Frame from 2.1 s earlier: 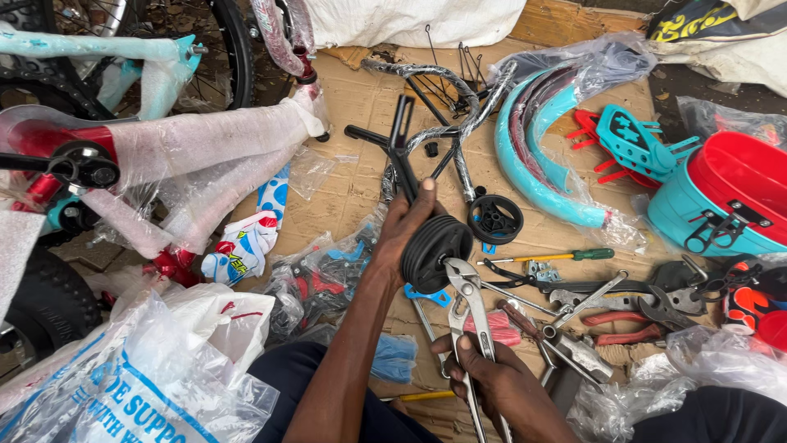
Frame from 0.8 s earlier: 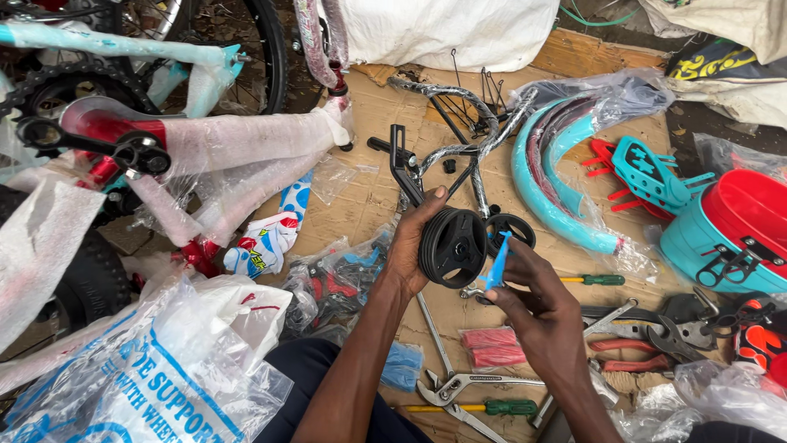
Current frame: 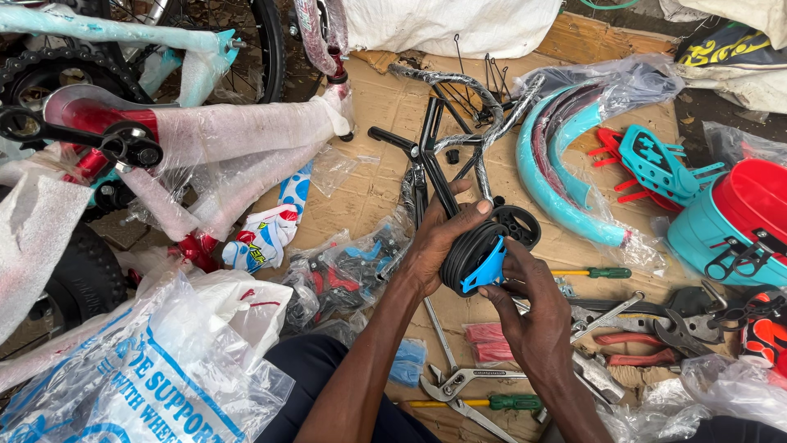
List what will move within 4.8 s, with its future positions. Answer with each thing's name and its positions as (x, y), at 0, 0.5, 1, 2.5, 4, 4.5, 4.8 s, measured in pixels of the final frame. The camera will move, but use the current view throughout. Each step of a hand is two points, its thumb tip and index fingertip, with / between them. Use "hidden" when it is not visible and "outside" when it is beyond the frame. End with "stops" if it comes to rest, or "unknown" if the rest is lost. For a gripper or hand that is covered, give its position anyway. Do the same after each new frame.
black training wheel with bracket: (473, 257) (475, 263) (477, 259) (470, 268) (476, 275) (496, 244) (506, 231)
blue triangular hub cap: (487, 268) (492, 270) (489, 269) (485, 307) (485, 292) (503, 252) (512, 254)
left hand: (482, 207)/(468, 184) (485, 219)/(475, 181) (479, 224)/(471, 176) (446, 210)/(456, 239) (465, 223)/(471, 249) (471, 205)/(465, 204) (510, 255)/(463, 172)
right hand: (485, 290)/(510, 241) (483, 297)/(508, 244) (491, 285)/(504, 256) (520, 300)/(525, 286) (515, 292)/(532, 256) (527, 243)/(517, 224) (532, 249)/(527, 223)

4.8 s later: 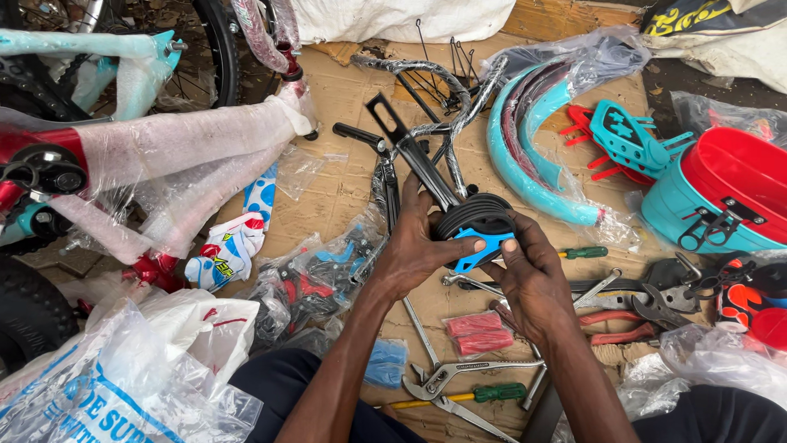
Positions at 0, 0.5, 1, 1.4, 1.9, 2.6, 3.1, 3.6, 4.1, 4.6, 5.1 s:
black training wheel with bracket: (477, 221) (480, 232) (482, 229) (479, 231) (480, 248) (477, 252) (473, 251) (471, 238) stops
blue triangular hub cap: (481, 247) (484, 255) (486, 256) (482, 258) (473, 263) (471, 268) (468, 267) (466, 257) (473, 258) (471, 260) (465, 254)
left hand: (481, 248)/(429, 163) (488, 255)/(445, 165) (487, 245)/(450, 172) (480, 242)/(454, 169) (504, 300)/(495, 216) (505, 297)/(485, 241) (505, 295)/(483, 240) (493, 275)/(464, 240) (498, 288)/(476, 227) (508, 288)/(483, 232) (510, 271)/(485, 228)
right hand: (505, 238)/(499, 211) (512, 248)/(508, 218) (509, 244)/(512, 216) (509, 255)/(514, 225) (502, 273)/(506, 232) (504, 275)/(507, 236) (502, 275)/(507, 235) (499, 268)/(506, 223) (503, 262)/(508, 222) (505, 273)/(498, 226) (504, 256)/(495, 215)

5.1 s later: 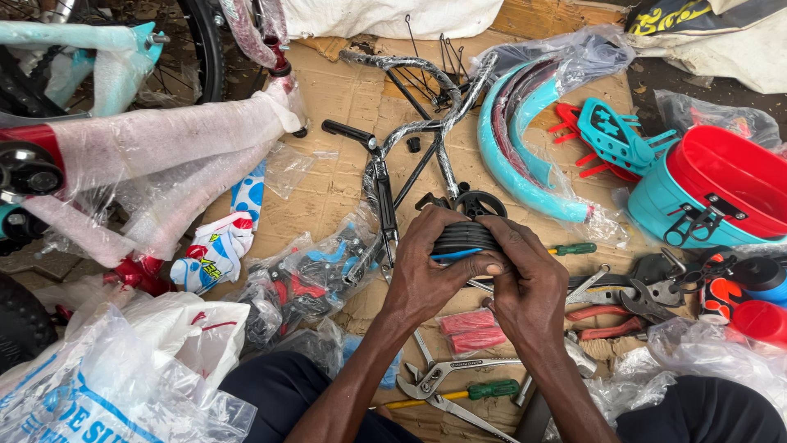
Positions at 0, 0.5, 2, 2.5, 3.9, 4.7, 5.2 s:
black training wheel with bracket: (464, 240) (452, 222) (432, 211) (457, 227) (480, 242) outside outside
blue triangular hub cap: (456, 253) (454, 232) (433, 219) (459, 243) (463, 260) outside hidden
left hand: (502, 270)/(476, 227) (426, 216)/(427, 213) (422, 210)/(409, 208) (470, 263)/(464, 214) (472, 250)/(463, 235) (461, 230)/(477, 277) (419, 197)/(433, 218)
right hand: (495, 254)/(486, 214) (481, 253)/(493, 208) (456, 253)/(466, 216) (490, 256)/(497, 205) (487, 253)/(492, 221) outside/(750, 326) (786, 358)/outside

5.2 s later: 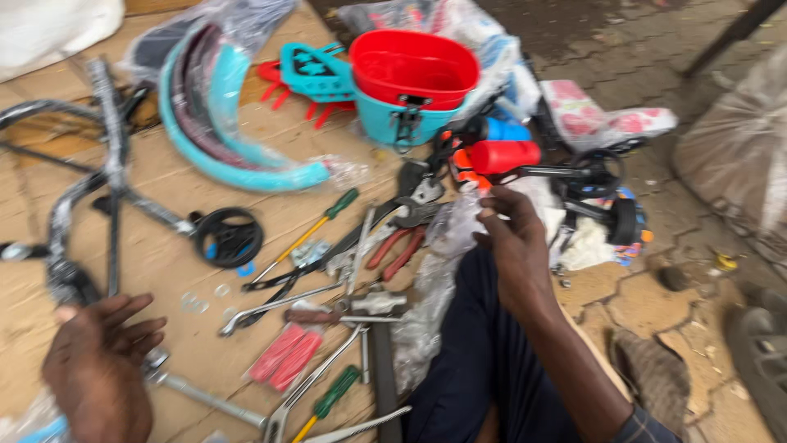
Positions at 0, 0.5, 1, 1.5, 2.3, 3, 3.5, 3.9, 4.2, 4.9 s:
black training wheel: (229, 236) (229, 236) (208, 235) outside outside outside outside outside outside outside
black curved pin spanner: (278, 288) (278, 288) (278, 288) (278, 288) (278, 288) (278, 288) (259, 296) (266, 288) (271, 281) (285, 263)
left hand: (62, 307)/(125, 303) outside/(6, 346) outside/(56, 319) outside outside outside outside outside outside outside
right hand: (486, 215)/(491, 193) (264, 316)/(251, 291) (182, 254)/(209, 216) (211, 310)/(206, 283) (291, 342)/(289, 336) (293, 259)/(302, 240) (247, 282)/(240, 271) (224, 311)/(213, 300) (259, 271)/(232, 263) (192, 220)/(170, 203)

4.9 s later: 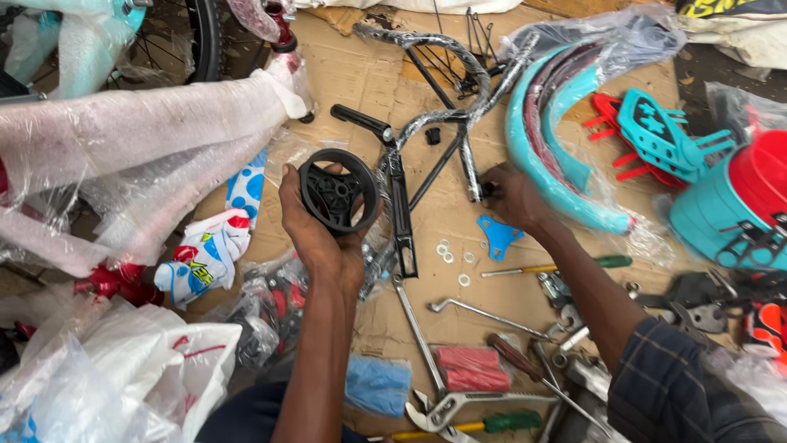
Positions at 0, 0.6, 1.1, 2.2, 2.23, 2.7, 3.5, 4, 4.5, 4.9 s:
black training wheel: (338, 192) (324, 186) (336, 193) (355, 196) (355, 196) (406, 217) (446, 238) (445, 267) (473, 247) (557, 208)
black slotted metal bracket: (401, 219) (401, 219) (421, 210) (420, 206) (425, 208) (486, 281) (487, 303) (517, 330) (524, 355) (599, 336)
plastic-wrapped black handlebar: (464, 126) (460, 112) (452, 108) stops
small black plastic bushing: (433, 135) (433, 135) hidden hidden hidden hidden (457, 241) hidden hidden hidden
left hand: (282, 173)/(320, 167) (266, 175)/(306, 163) (282, 173)/(323, 170) (306, 178)/(343, 171) (307, 177)/(346, 172) (362, 189)/(404, 191) (437, 219)/(448, 197) (440, 216)/(483, 225) (490, 275)/(468, 183) (431, 212)/(491, 221)
right hand: (493, 198)/(487, 176) (423, 164)/(444, 113) (452, 226)/(451, 218) (429, 227)/(442, 215) (441, 228)/(450, 219) (515, 299)/(508, 277) (505, 335)/(492, 316) (516, 347)/(514, 312) (540, 348)/(537, 363) (602, 337)/(624, 394)

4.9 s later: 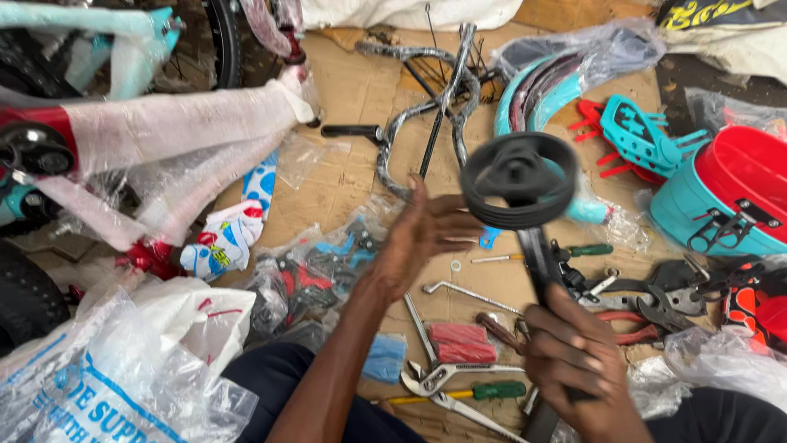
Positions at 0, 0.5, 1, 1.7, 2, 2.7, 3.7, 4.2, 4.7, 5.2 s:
black training wheel: (520, 180) (407, 178) (445, 231) (477, 227) (479, 233) (464, 236) (469, 256) (472, 242) (473, 242) (470, 237)
black slotted metal bracket: (541, 268) (428, 277) (332, 284) hidden hidden hidden (431, 297) stops
small metal washer: hidden (471, 233) (483, 230) (507, 224) (500, 232) (509, 222) (542, 208) (494, 230) (487, 236) hidden
left hand: (413, 187)/(470, 199) (399, 167)/(409, 201) (430, 194)/(428, 243) (465, 222)/(467, 216) (451, 225)/(479, 202) (450, 225)/(477, 202) (460, 225)/(489, 211) (448, 259)/(464, 193) (452, 259)/(469, 193) (455, 245)/(461, 189)
right hand: (562, 288)/(580, 335) (487, 268)/(484, 260) (475, 260)/(474, 251) (519, 225)/(519, 219) (512, 234)/(514, 223) (521, 219)/(529, 214) (546, 209)/(555, 203) (504, 232)/(511, 220) (493, 240)/(496, 228) (489, 246)/(481, 227)

